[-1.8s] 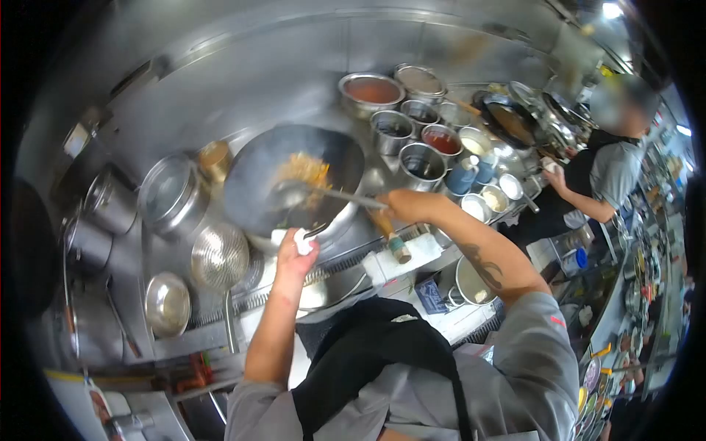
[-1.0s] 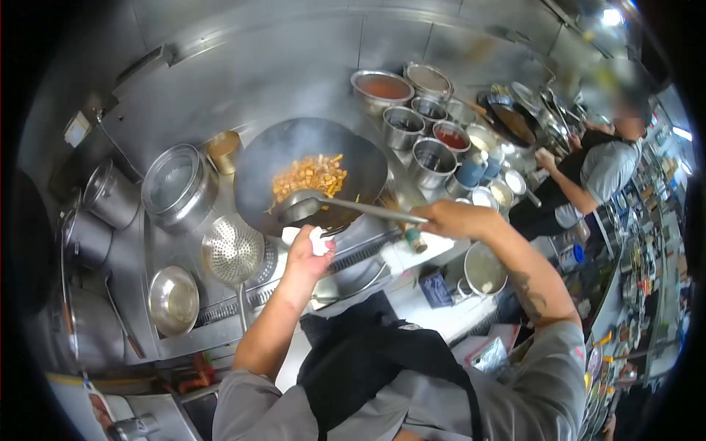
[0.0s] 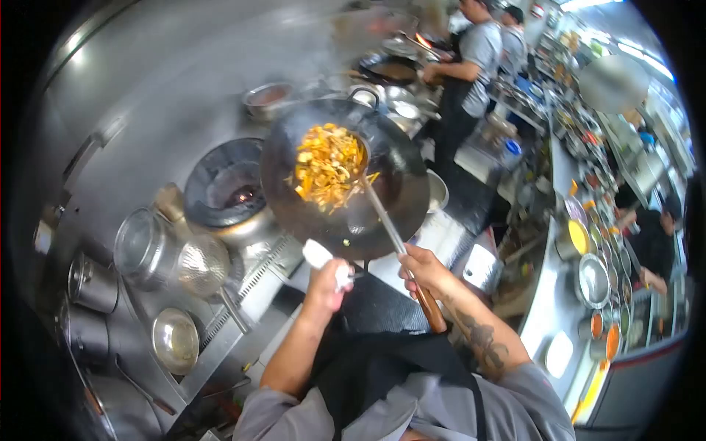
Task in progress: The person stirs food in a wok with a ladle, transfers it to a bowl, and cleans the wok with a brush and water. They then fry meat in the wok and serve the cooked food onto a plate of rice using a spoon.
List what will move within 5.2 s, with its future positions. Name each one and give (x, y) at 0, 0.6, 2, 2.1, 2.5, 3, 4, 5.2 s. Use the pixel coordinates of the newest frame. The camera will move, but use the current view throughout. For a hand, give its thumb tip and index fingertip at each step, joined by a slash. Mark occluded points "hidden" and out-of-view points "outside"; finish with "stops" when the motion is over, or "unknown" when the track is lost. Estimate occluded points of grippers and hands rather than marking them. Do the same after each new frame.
black wok: (344, 179) (512, 281) (516, 284) (515, 285) (518, 289) (507, 284) stops
long steel ladle with wooden handle: (384, 220) (521, 341) (549, 394) (548, 393) (540, 399) (537, 395) (549, 392) (543, 372)
white folded cloth: (329, 263) (449, 316) (454, 309) (455, 308) (455, 310) (449, 311) (445, 304) (450, 299)
orange stir-fried food: (329, 165) (516, 282) (505, 293) (504, 293) (505, 298) (497, 294) stops
left hand: (341, 263)/(342, 262) (459, 319)/(460, 317) (463, 309)/(461, 312) (463, 309)/(462, 311) (464, 312)/(463, 314) (457, 311)/(456, 314) (454, 301)/(452, 307) (459, 300)/(456, 304)
right hand: (401, 258)/(394, 255) (520, 370)/(512, 364) (529, 411)/(532, 409) (526, 410)/(529, 409) (513, 415)/(523, 410) (504, 419)/(519, 415) (518, 417)/(532, 414) (489, 405)/(506, 401)

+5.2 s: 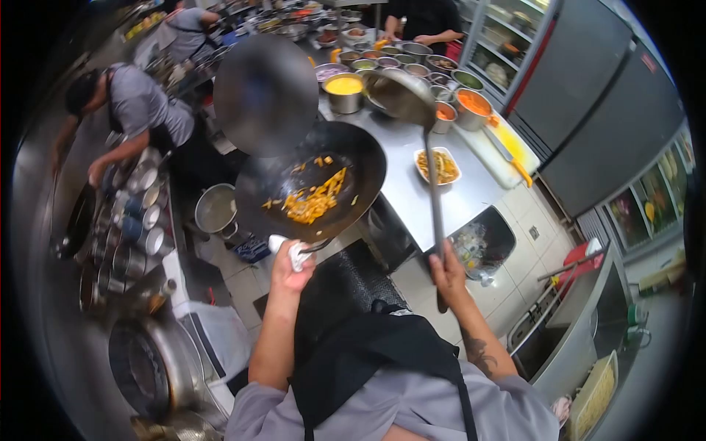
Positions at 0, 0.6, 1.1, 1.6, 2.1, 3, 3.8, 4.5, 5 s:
black wok: (311, 185) (286, 183) (290, 178) (287, 216) (287, 195) (289, 195) (335, 181) (354, 159) (366, 140)
long steel ladle with wooden handle: (434, 187) (381, 195) (334, 187) (360, 177) (368, 183) (382, 214) (481, 190) stops
white folded cloth: (289, 250) (291, 238) (286, 247) (279, 305) (297, 270) (291, 283) (310, 258) (328, 230) (339, 205)
orange stir-fried food: (313, 200) (309, 191) (300, 194) (299, 229) (284, 174) (345, 182) (445, 143) (444, 155) (445, 157)
left hand: (295, 241)/(297, 247) (297, 225)/(300, 225) (294, 240)/(293, 239) (286, 286)/(288, 286) (307, 262)/(308, 262) (304, 280)/(303, 279) (319, 253)/(320, 253) (337, 224)/(337, 224) (349, 200)/(349, 200)
right hand: (433, 259)/(441, 240) (409, 246)/(410, 227) (376, 220)/(372, 200) (405, 217)/(401, 195) (387, 213)/(390, 197) (397, 241)/(393, 239) (485, 226)/(483, 212) (482, 219)/(487, 205) (486, 225)/(492, 208)

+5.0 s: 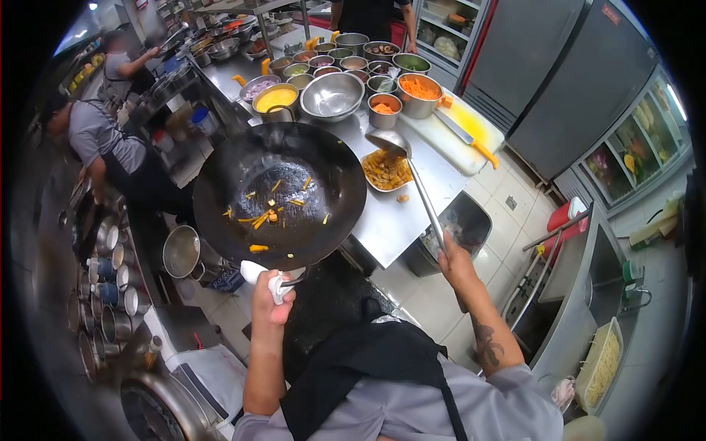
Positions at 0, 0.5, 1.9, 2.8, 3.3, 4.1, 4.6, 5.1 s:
black wok: (279, 196) (302, 155) (298, 127) (280, 138) (144, 288) (145, 429) stops
long steel ladle with wooden handle: (428, 207) (343, 169) (426, 169) (447, 179) (227, 238) (108, 431) outside hidden
white folded cloth: (266, 279) (291, 237) (298, 200) (283, 210) (184, 350) (163, 431) (180, 432) (174, 429)
left hand: (274, 271)/(275, 270) (304, 230)/(304, 232) (309, 193)/(311, 194) (293, 200)/(292, 200) (185, 340)/(187, 338) (155, 427)/(155, 426) (175, 437)/(171, 424) (174, 440)/(167, 424)
right hand: (440, 254)/(446, 232) (399, 207)/(385, 181) (474, 204)/(462, 182) (495, 222)/(486, 195) (283, 268)/(266, 252) (120, 415)/(120, 417) outside outside

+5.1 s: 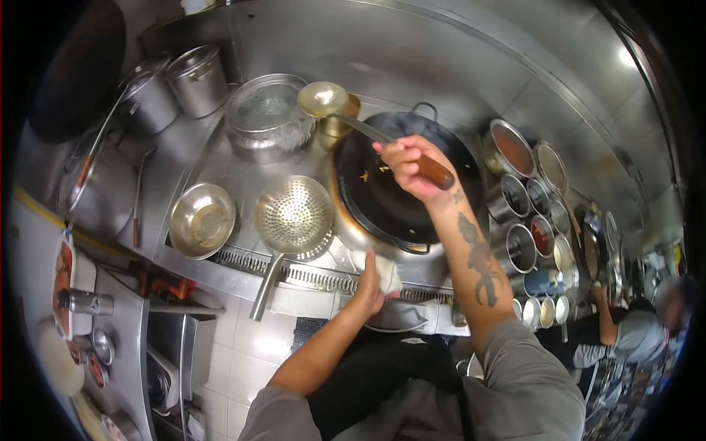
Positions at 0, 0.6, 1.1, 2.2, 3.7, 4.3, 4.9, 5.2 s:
long steel ladle with wooden handle: (373, 135) (462, 158) (298, 107) (477, 201) (481, 291) stops
white folded cloth: (381, 273) (398, 251) (275, 347) (348, 336) (376, 305) (345, 319) (338, 331) (333, 326)
bamboo wok brush: (460, 295) (460, 295) (460, 295) (460, 295) (394, 178) (445, 193) (408, 165) (430, 176)
left hand: (369, 251)/(393, 262) (404, 235)/(411, 245) (292, 349)/(280, 328) (337, 316)/(359, 325) (364, 286)/(387, 294) (323, 299)/(354, 308) (317, 312)/(345, 317) (308, 307)/(338, 313)
right hand: (406, 139)/(382, 143) (471, 209)/(466, 201) (300, 138)/(304, 140) (481, 242)/(477, 242) (405, 205)/(409, 196) (460, 216)/(464, 209) (417, 180)/(422, 179) (439, 210)/(440, 206)

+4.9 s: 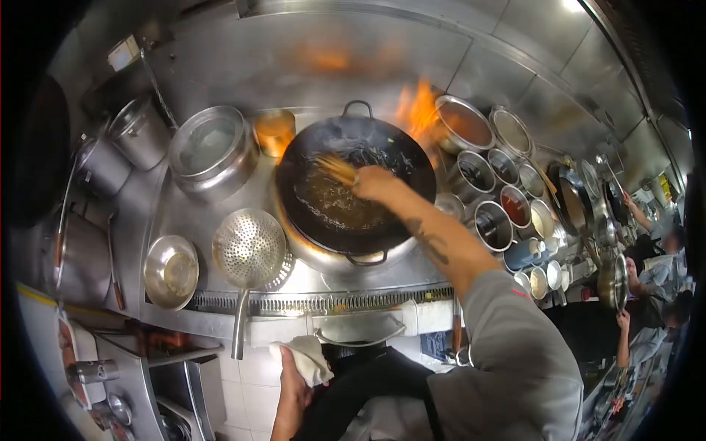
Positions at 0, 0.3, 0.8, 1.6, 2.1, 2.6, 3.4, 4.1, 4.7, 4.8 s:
black wok: (356, 185) (356, 185) (356, 185) (356, 185) (356, 185) (359, 188) (361, 202) (409, 200) (355, 204) (355, 192)
white folded cloth: (306, 359) (298, 356) (291, 356) (280, 371) (338, 316) (353, 262) (330, 289) (402, 291) (317, 277) (331, 263)
bamboo wok brush: (345, 173) (370, 179) (409, 196) (348, 208) (395, 176) (419, 235) (369, 241) (462, 206) (508, 190) (588, 130)
left hand: (278, 346)/(312, 343) (268, 344)/(302, 342) (262, 342)/(298, 340) (248, 359)/(281, 354) (311, 293)/(343, 297) (365, 257)/(363, 255) (348, 292)/(336, 280) (415, 301)/(389, 274) (331, 273)/(320, 268) (344, 258)/(341, 257)
right hand: (357, 187)/(364, 184) (387, 212)/(389, 207) (426, 208)/(429, 203) (367, 227)/(370, 218) (403, 193)/(407, 184) (436, 251)/(438, 241) (373, 265)/(368, 267) (449, 225)/(437, 219) (505, 226)/(508, 203) (569, 157)/(570, 135)

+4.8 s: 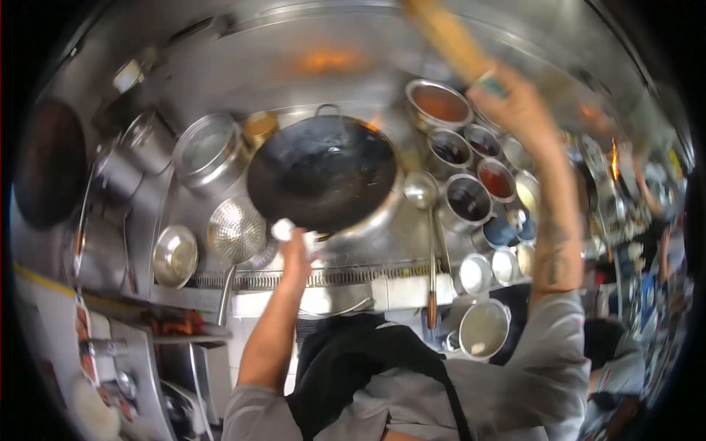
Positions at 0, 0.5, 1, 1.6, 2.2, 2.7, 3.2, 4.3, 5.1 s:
white folded cloth: (291, 234) (322, 231) (331, 233) (326, 234) (322, 233) (323, 233) (322, 233) (323, 235) (314, 298)
bamboo wok brush: (461, 50) (340, 110) (351, 117) (322, 194) (320, 144) (338, 185) (379, 102) (305, 201) (320, 170)
left hand: (301, 228)/(302, 229) (326, 224)/(327, 228) (334, 224)/(336, 225) (328, 221)/(336, 226) (325, 224)/(331, 230) (324, 223)/(330, 229) (322, 222)/(329, 227) (321, 221)/(332, 228) (319, 286)/(322, 290)
right hand: (475, 92)/(480, 72) (337, 116)/(339, 119) (366, 141)/(372, 136) (352, 184)/(352, 176) (333, 159)/(339, 161) (359, 189)/(368, 189) (382, 122)/(391, 119) (335, 193)/(337, 186) (340, 181)/(345, 174)

